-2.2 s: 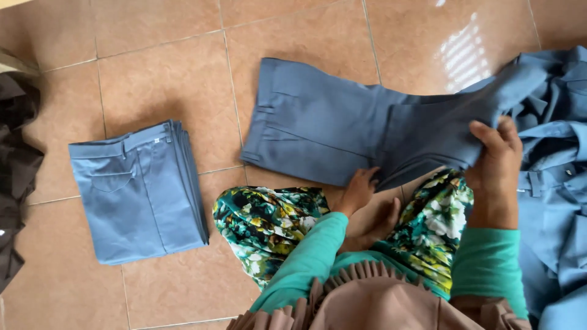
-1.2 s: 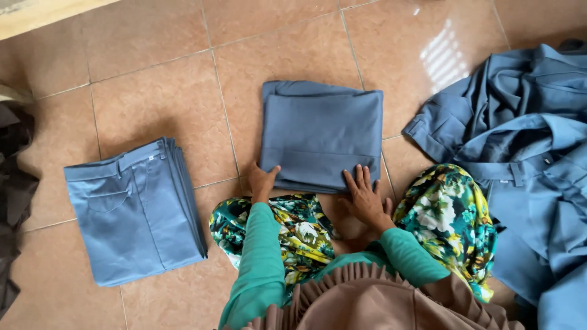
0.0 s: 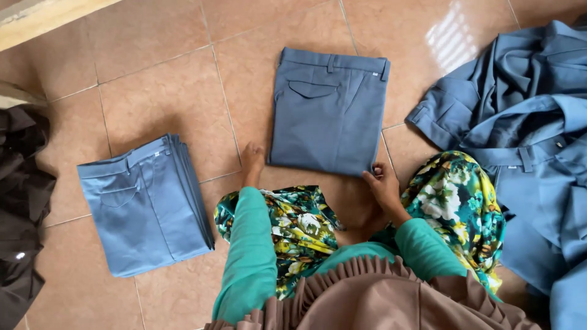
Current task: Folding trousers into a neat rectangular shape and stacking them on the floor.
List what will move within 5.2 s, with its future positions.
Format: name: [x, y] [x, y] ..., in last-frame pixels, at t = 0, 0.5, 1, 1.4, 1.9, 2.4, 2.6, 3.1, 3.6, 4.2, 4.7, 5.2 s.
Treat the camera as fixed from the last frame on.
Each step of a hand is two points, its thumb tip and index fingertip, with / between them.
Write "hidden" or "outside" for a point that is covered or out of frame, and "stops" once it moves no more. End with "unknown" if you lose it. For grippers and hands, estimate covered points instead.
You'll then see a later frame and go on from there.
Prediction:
blue trousers: [328, 113] [332, 115] [335, 119] [333, 115] [334, 120] [334, 123] [333, 118] [335, 124] [333, 128] [330, 133] [331, 147] [246, 164]
left hand: [263, 144]/[255, 137] [283, 148]/[277, 149] [284, 158]/[287, 162] [278, 156]/[278, 158] [292, 167]/[286, 171] [282, 157]/[283, 162] [275, 150]/[274, 157] [287, 158]/[279, 160] [286, 159]/[276, 161] [341, 184]/[340, 199] [325, 177]/[313, 179] [202, 207]/[196, 198]
right hand: [365, 172]/[375, 164] [384, 164]/[387, 163] [386, 161]/[390, 162] [395, 154]/[391, 156] [395, 159]/[394, 160] [381, 165]/[391, 165] [384, 157]/[387, 162] [378, 162]/[391, 152] [381, 162]/[400, 140] [378, 173]/[391, 158] [387, 140]/[385, 150] [286, 99]/[287, 89]

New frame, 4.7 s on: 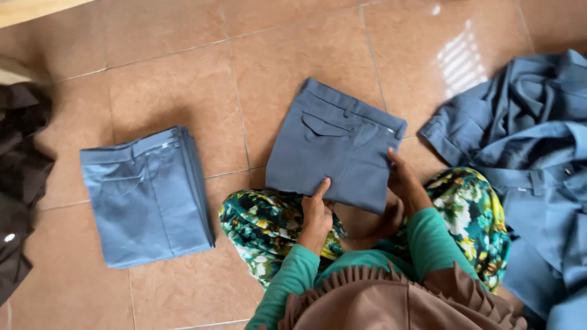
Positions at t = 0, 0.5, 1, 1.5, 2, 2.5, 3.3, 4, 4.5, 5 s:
blue trousers: [335, 147] [232, 167] [55, 246] [61, 239] [183, 211] stops
blue trousers: hidden hidden hidden hidden hidden hidden outside outside outside [583, 159]
left hand: [329, 175]/[315, 177] [207, 198]/[200, 188] [146, 266]/[142, 279] [157, 267]/[146, 283] [168, 229]/[140, 228] [216, 180]/[195, 172] [397, 174]/[402, 151] [489, 213]/[489, 203] [435, 154]/[433, 155] [395, 154]/[391, 146]
right hand: [390, 143]/[386, 153] [298, 95]/[299, 85] [171, 166]/[183, 150] [166, 172]/[173, 156] [165, 192]/[145, 172] [235, 160]/[233, 136] [427, 165]/[453, 149] [555, 208]/[558, 204] [504, 144]/[516, 114] [444, 161]/[445, 149]

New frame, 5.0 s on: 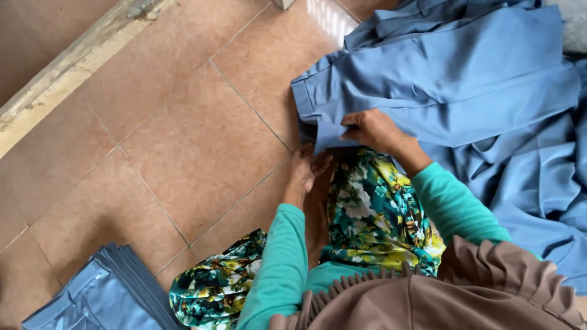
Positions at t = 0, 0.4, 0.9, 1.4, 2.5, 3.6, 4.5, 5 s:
blue trousers: [431, 87] [431, 86] [409, 94] [374, 120] [267, 164] [274, 149] [277, 151] [247, 168]
left hand: [314, 151]/[310, 145] [320, 140]/[303, 151] [282, 133]/[278, 139] [239, 180]/[236, 184] [184, 218]/[159, 241] [275, 131]/[273, 127] [309, 160]/[303, 145] [344, 192]/[341, 173]
right hand: [345, 139]/[341, 128] [331, 124]/[323, 113] [301, 114]/[296, 108] [289, 190]/[279, 168] [267, 200]/[256, 192] [406, 92]/[410, 83] [416, 98]/[428, 98] [313, 90]/[321, 82]

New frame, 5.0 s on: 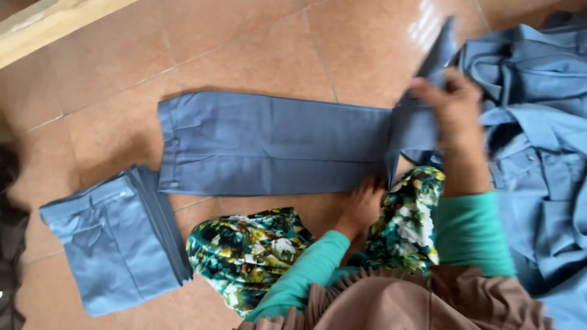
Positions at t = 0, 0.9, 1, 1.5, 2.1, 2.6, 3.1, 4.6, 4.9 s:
blue trousers: [307, 147] [279, 148] [286, 152] [296, 161] [294, 164] [282, 175] [239, 175] [143, 234] [65, 285]
left hand: [378, 200]/[382, 180] [285, 182]/[283, 168] [295, 184]/[291, 172] [280, 170]/[293, 167] [262, 194]/[240, 187] [263, 204]/[264, 201] [257, 170]/[243, 155] [139, 264]/[129, 252] [115, 322]/[97, 324]
right hand: [415, 90]/[427, 84] [388, 153]/[394, 140] [395, 157]/[400, 143] [300, 172]/[305, 145] [321, 212]/[327, 181] [329, 212]/[321, 180] [301, 203]/[301, 195] [219, 138]/[214, 120] [127, 199]/[137, 172]

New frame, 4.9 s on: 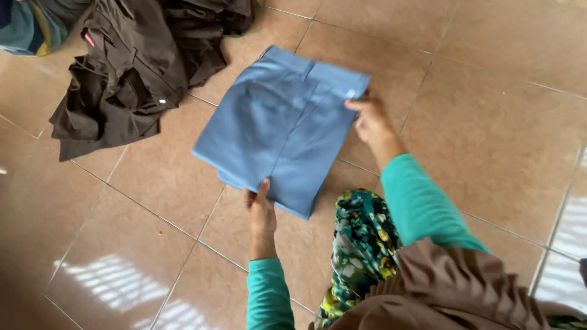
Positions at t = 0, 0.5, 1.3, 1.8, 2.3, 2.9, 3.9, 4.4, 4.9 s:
blue trousers: [280, 128] [275, 146] [286, 136] stops
left hand: [269, 181]/[253, 171] [273, 199]/[259, 196] [319, 167]/[296, 149] [368, 154]/[355, 136] [415, 170]/[406, 148] [515, 226]/[517, 202] outside [548, 230]/[526, 215] [557, 220]/[528, 200]
right hand: [344, 100]/[359, 85] [322, 121]/[334, 106] [330, 139]/[343, 116] [386, 149]/[407, 130] [448, 172]/[473, 158] [549, 230]/[580, 226] outside outside outside

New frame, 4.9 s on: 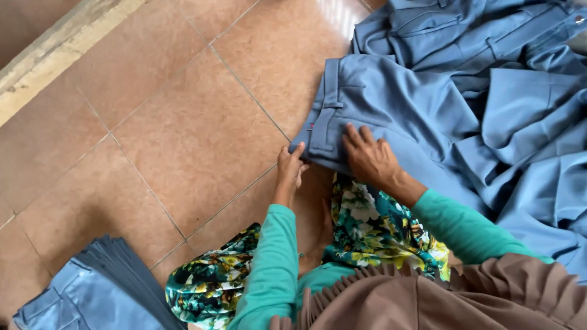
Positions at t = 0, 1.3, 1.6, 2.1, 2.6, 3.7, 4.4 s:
blue trousers: [431, 142] [350, 147] [311, 158] [303, 174] [286, 174] [200, 194] [187, 206]
left hand: [302, 140]/[288, 141] [213, 158]/[205, 163] [166, 172]/[156, 179] [183, 208]/[183, 222] [199, 191]/[204, 206] [169, 217]/[150, 214] [198, 219]/[179, 222]
right hand: [352, 155]/[342, 133] [298, 184]/[282, 160] [272, 197]/[250, 172] [274, 204]/[257, 190] [269, 207]/[248, 195] [299, 208]/[280, 196] [320, 170]/[337, 156]

